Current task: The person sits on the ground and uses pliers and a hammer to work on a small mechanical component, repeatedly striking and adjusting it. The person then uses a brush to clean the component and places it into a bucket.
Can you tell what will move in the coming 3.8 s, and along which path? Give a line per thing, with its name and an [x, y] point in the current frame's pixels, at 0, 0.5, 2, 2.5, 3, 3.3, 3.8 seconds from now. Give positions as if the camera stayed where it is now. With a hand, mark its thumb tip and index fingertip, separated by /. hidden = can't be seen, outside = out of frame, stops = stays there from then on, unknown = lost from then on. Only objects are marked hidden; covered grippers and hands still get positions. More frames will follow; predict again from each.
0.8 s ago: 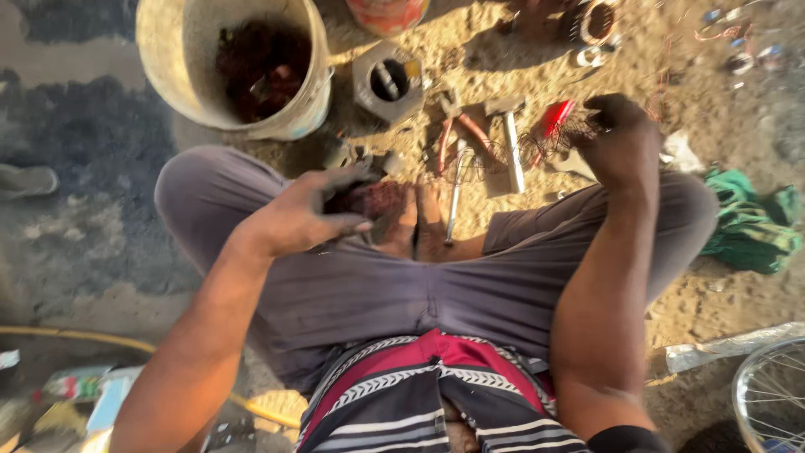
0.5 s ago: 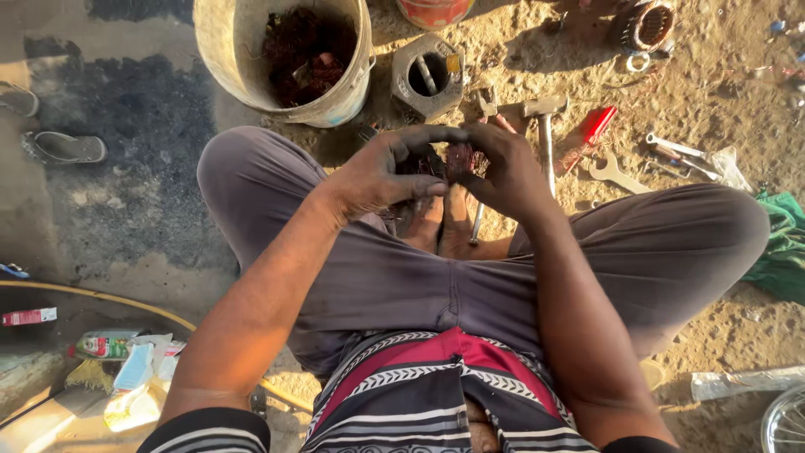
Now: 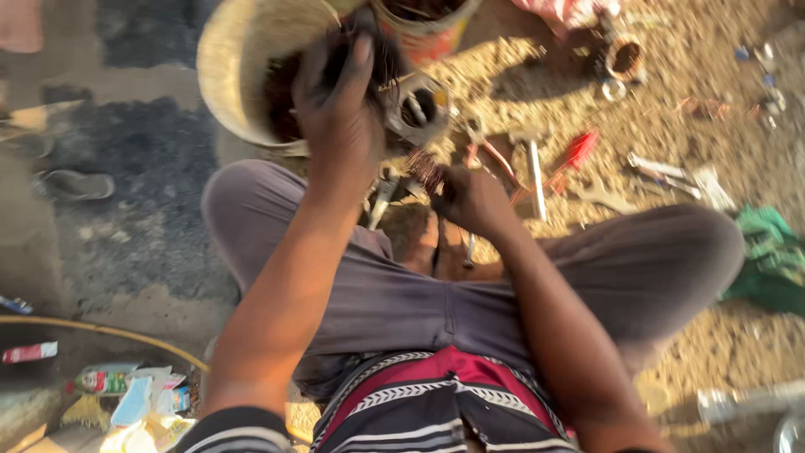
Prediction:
tangled bundle of copper wire: [365, 57] [423, 97] [366, 174] [372, 50] [369, 172] [360, 175] [300, 89]
left hand: [366, 68]/[370, 67] [413, 109]/[425, 91] [369, 180]/[368, 177] [361, 66]/[378, 53] [341, 173]/[354, 170] [360, 173]/[356, 180] [285, 130]/[288, 122]
right hand: [452, 181]/[452, 168] [426, 213]/[425, 178] [479, 177]/[473, 166] [403, 209]/[400, 192] [378, 226]/[384, 201] [413, 204]/[411, 183] [381, 207]/[380, 193]

